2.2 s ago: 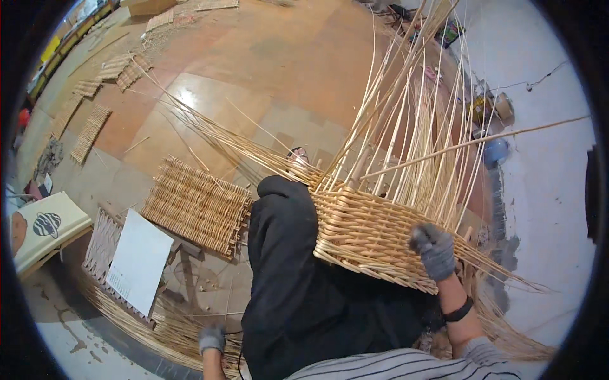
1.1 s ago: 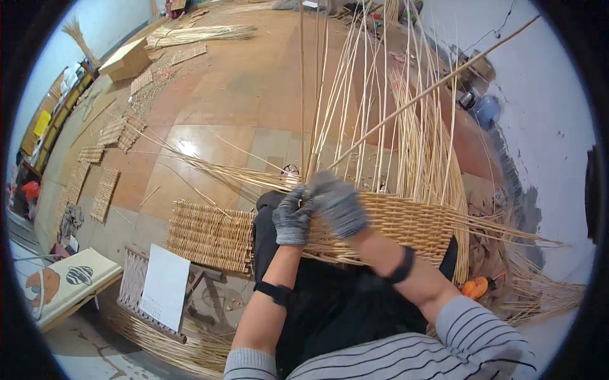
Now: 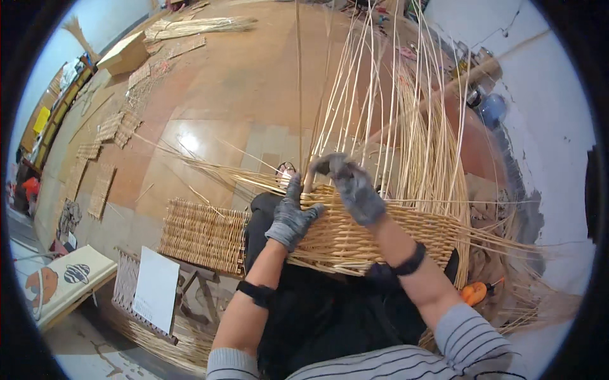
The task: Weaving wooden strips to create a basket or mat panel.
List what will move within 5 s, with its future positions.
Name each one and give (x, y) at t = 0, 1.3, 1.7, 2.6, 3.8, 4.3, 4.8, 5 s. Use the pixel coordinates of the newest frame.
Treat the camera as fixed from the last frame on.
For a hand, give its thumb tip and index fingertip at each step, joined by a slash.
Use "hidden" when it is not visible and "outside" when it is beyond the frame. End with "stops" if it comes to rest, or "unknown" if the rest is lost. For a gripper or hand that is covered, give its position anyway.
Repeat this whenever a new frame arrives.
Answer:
woven wicker basket: (371, 233) (355, 234) (357, 239) (358, 235) (367, 234) (361, 237) (359, 235) (358, 232)
long wicker weaving strip: (438, 97) (392, 184) (461, 166) hidden (442, 187) (463, 210) (454, 206) (458, 184)
left hand: (321, 205)/(300, 173) (310, 201)/(312, 197) (301, 198)/(298, 194) (340, 194)/(331, 190) (308, 175)/(301, 170) (322, 188)/(306, 188) (336, 180)/(318, 177) (359, 171)/(347, 162)
right hand: (334, 179)/(330, 172) (417, 143)/(400, 146) (406, 177)/(397, 186) (382, 175)/(385, 170) (385, 184)/(381, 188) (358, 135)/(361, 121) (399, 173)/(396, 170) (408, 182)/(409, 182)

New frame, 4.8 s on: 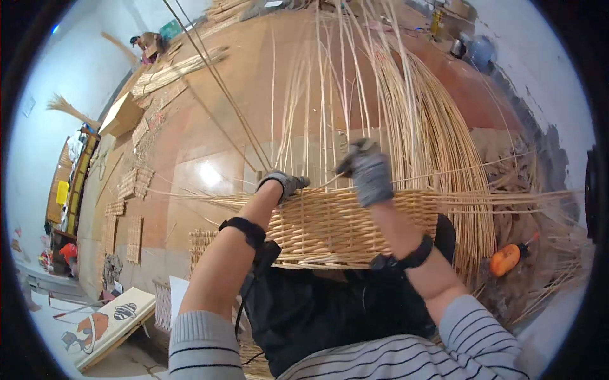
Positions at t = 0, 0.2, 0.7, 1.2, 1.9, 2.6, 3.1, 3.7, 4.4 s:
woven wicker basket: (347, 228) (337, 228) (331, 235) (332, 227) (330, 229) (340, 229) (327, 231) (333, 234) (327, 232)
long wicker weaving strip: (433, 174) (432, 147) (473, 170) (448, 138) (457, 203) (461, 173) (443, 207) (471, 175) (471, 175)
left hand: (307, 182)/(293, 184) (318, 169)/(308, 164) (324, 196)/(314, 199) (335, 185)/(307, 175) (354, 218)/(335, 197) (371, 210)/(357, 188) (390, 220)/(384, 187) (360, 196)/(360, 188) (365, 188)/(359, 188)
right hand: (356, 159)/(354, 156) (375, 163)/(376, 163) (331, 136)/(334, 106) (403, 166)/(397, 164) (386, 196)/(378, 204) (442, 176)/(439, 172) (457, 186)/(462, 165) (394, 203)/(391, 205) (375, 189)/(381, 183)

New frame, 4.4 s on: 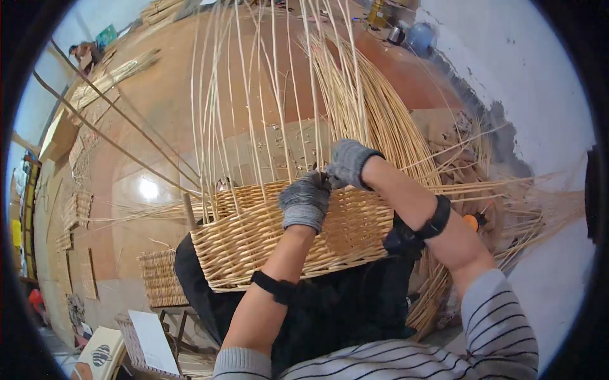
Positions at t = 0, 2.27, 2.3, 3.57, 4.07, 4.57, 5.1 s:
woven wicker basket: (290, 233) (287, 236) (285, 234) (306, 226) (301, 221) (303, 229) (295, 234)
long wicker weaving strip: (438, 155) (438, 155) (438, 155) (440, 147) (437, 140) (387, 157) hidden
left hand: (325, 181)/(318, 181) (302, 194)/(299, 190) (301, 194)/(299, 189) (348, 203)/(336, 183) (334, 178)/(323, 176) (376, 174)/(352, 176) (386, 201)/(368, 178)
right hand: (336, 180)/(342, 173) (323, 197)/(325, 189) (323, 197)/(325, 189) (411, 154)/(404, 154) (382, 162)/(383, 157) (386, 141)/(386, 146) (399, 203)/(402, 190)

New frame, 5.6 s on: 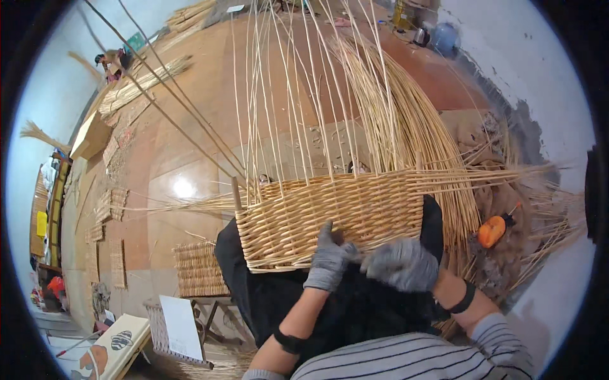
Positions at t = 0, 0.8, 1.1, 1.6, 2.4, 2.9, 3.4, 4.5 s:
woven wicker basket: (328, 218) (335, 219) (336, 218) (339, 165) (296, 153) (292, 155) (314, 156) (251, 240)
left hand: (355, 236)/(332, 222) (267, 164)/(258, 165) (234, 180)/(238, 189) (199, 179)/(210, 188) (164, 158)/(169, 170) (381, 167)/(395, 140) (323, 175)/(265, 121) (196, 181)/(199, 191)
right hand: (379, 276)/(372, 273) (323, 158)/(321, 146) (416, 151)/(426, 152) (462, 83)/(469, 82) (421, 114)/(411, 110) (438, 99)/(417, 112) (409, 119)/(415, 110) (436, 270)/(441, 263)

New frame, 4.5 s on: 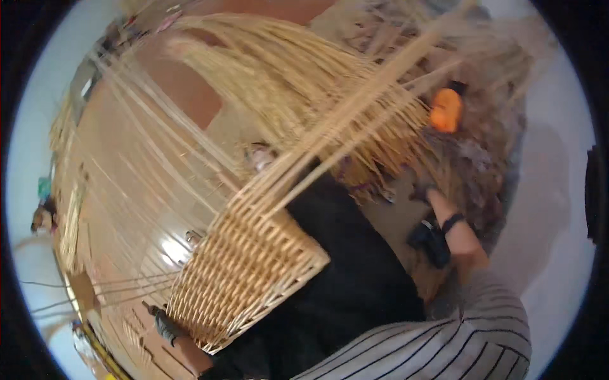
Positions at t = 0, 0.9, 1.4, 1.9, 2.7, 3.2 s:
woven wicker basket: (243, 275) (248, 248) (248, 248) (253, 237) (252, 236) (257, 238)
small tape measure: (388, 196) (386, 230) (282, 285) (323, 91) (325, 100) (442, 177)
left hand: (160, 288)/(170, 286) (220, 315)/(218, 296) (245, 313)/(240, 301) (165, 287)/(162, 281) (147, 282)/(152, 282) (164, 300)/(161, 295)
right hand: (427, 191)/(430, 179) (389, 233)/(379, 230) (257, 314)/(250, 298) (305, 115)/(320, 99) (301, 125)/(307, 100) (425, 195)/(431, 184)

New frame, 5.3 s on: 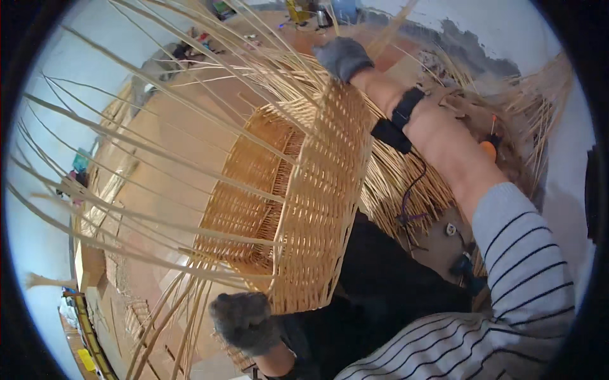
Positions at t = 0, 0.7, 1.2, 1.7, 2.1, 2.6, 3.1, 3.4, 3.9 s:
woven wicker basket: (295, 199) (309, 224) (304, 267) (285, 232) (298, 170) (263, 226) (281, 226) (270, 241) (314, 297)
left hand: (216, 312)/(229, 321) (199, 295)/(175, 297) (426, 244)/(415, 234) (430, 271)/(419, 265) (301, 123)/(284, 106) (175, 269)/(180, 257) (180, 263)/(187, 255) (177, 289)/(177, 280) (183, 324)/(190, 318)
right hand: (309, 53)/(324, 53) (411, 139)/(400, 118) (414, 178)/(410, 165) (368, 95)/(368, 84) (382, 95)/(375, 89) (234, 143)/(233, 147) (269, 135)/(269, 137) (246, 157)/(251, 151) (333, 208)/(335, 210)

